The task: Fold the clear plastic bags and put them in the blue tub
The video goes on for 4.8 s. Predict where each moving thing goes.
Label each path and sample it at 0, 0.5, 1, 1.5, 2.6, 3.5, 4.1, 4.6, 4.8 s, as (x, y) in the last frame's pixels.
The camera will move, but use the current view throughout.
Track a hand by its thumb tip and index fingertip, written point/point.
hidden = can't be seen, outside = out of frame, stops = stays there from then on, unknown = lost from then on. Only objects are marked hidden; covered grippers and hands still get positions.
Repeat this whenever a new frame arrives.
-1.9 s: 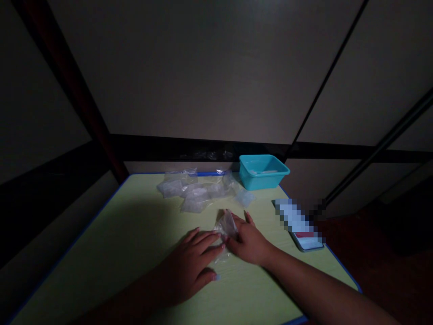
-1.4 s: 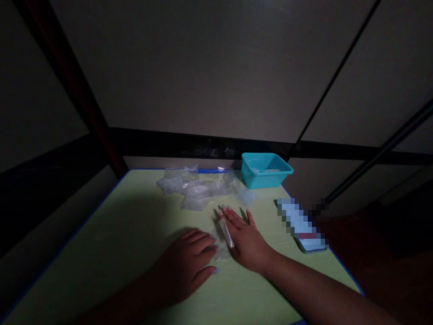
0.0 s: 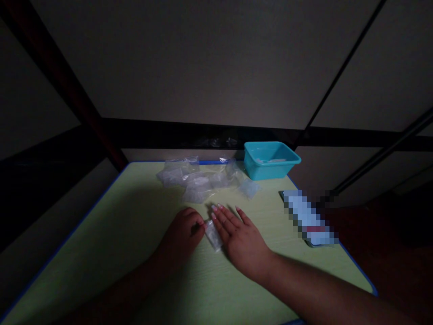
folded clear plastic bag: (213, 235) (214, 235) (218, 236) (220, 236) (221, 233) (220, 232) (216, 231) (219, 230) (221, 229)
left hand: (202, 225)/(203, 232) (208, 242)/(207, 238) (211, 247)/(209, 231) (213, 242)/(211, 229) (211, 241)/(217, 223) (211, 241)/(219, 221) (212, 242)/(216, 216) (211, 259)/(222, 246) (213, 269)/(226, 242)
right hand: (221, 236)/(210, 218) (215, 242)/(211, 224) (225, 239)/(212, 221) (232, 244)/(213, 219) (235, 238)/(218, 208) (236, 293)/(221, 240) (227, 272)/(215, 230) (225, 293)/(208, 248) (224, 300)/(209, 249)

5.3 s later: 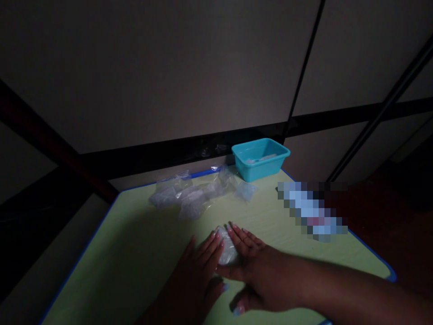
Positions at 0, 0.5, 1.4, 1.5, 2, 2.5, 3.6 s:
folded clear plastic bag: (226, 246) (218, 246) (221, 247) (224, 248) (228, 250) (225, 250) (219, 265)
left hand: (217, 283)/(226, 248) (222, 302)/(230, 263) (222, 293)/(234, 256) (221, 285)/(232, 252) (226, 298)/(237, 262) (225, 294)/(236, 262) (215, 256)/(220, 255)
right hand: (238, 323)/(213, 272) (233, 282)/(215, 263) (233, 248)/(217, 226) (240, 221)/(228, 211) (249, 203)/(236, 205) (237, 218)/(229, 225) (236, 265)/(218, 249)

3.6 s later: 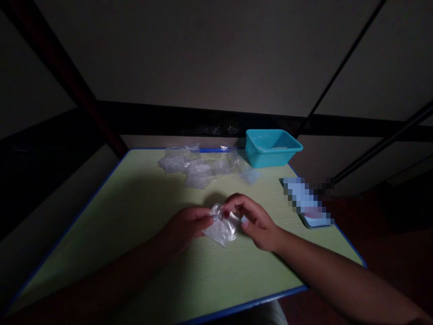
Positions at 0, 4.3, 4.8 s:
folded clear plastic bag: (222, 226) (273, 147) (269, 145)
right hand: (243, 225)/(226, 212) (262, 136)/(264, 148) (242, 177)/(238, 171)

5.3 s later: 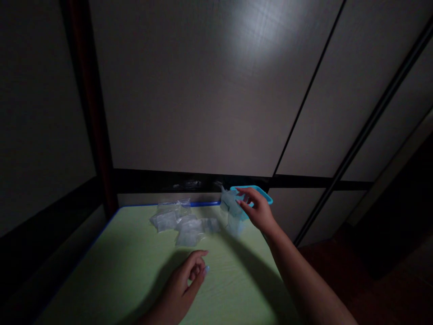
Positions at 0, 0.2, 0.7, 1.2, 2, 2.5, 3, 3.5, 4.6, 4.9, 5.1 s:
glove-shaped clear plastic bag: (231, 208) (223, 243) (203, 248) (211, 257) (211, 287) (196, 286) (194, 287) (195, 277) (209, 317) (217, 313) (211, 316)
left hand: (206, 267)/(208, 258) (203, 265)/(200, 239) (195, 247)/(194, 254) (199, 251)/(209, 255) (203, 267)/(202, 258) (191, 243)/(189, 254) (183, 236)/(187, 230) (187, 242)/(189, 234) (203, 272)/(209, 281) unknown
right hand: (236, 202)/(233, 191) (236, 237)/(232, 221) (222, 252)/(227, 217) (219, 246)/(220, 226) (232, 235)/(231, 241) (231, 237)/(229, 236) (230, 240)/(226, 237) (228, 233)/(232, 238) (225, 237)/(220, 245) (217, 254)/(219, 276) (217, 260)/(224, 279)

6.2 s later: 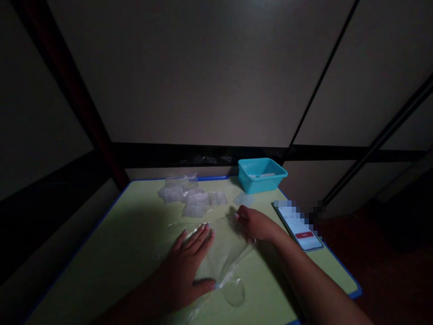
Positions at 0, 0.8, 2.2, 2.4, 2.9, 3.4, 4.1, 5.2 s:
glove-shaped clear plastic bag: (211, 256) (210, 263) (194, 262) (196, 260) (197, 262) (203, 266) (210, 263) (213, 263)
left hand: (210, 289)/(217, 238) (207, 289)/(215, 233) (185, 224)/(182, 220) (181, 223)/(177, 217) (184, 220)/(182, 223) (200, 246)/(198, 236) (200, 260)/(207, 230) (199, 268)/(207, 224)
right hand: (236, 221)/(237, 222) (250, 242)/(239, 232) (228, 285)/(217, 238) (226, 276)/(216, 235) unknown

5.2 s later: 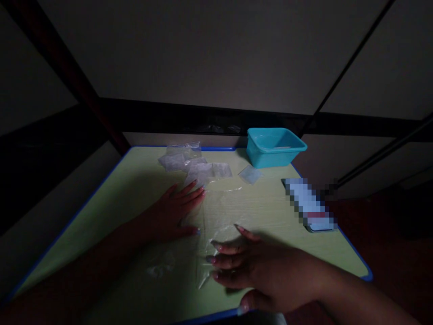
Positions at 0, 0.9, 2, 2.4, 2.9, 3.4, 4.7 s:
glove-shaped clear plastic bag: (210, 232) (214, 222) (216, 224) (215, 224) (218, 223) (221, 221) (207, 215)
left hand: (198, 233)/(207, 194) (205, 229)/(206, 228) (214, 251)/(212, 250) (204, 230)/(204, 235) (209, 246)/(227, 230) (213, 247)/(226, 227) (211, 268)/(233, 243)
right hand: (245, 319)/(209, 284) (235, 242)/(235, 234) (240, 264)/(239, 245) (241, 250)/(242, 237) (241, 234)/(240, 230) (250, 226)/(250, 227) (217, 282)/(217, 231)

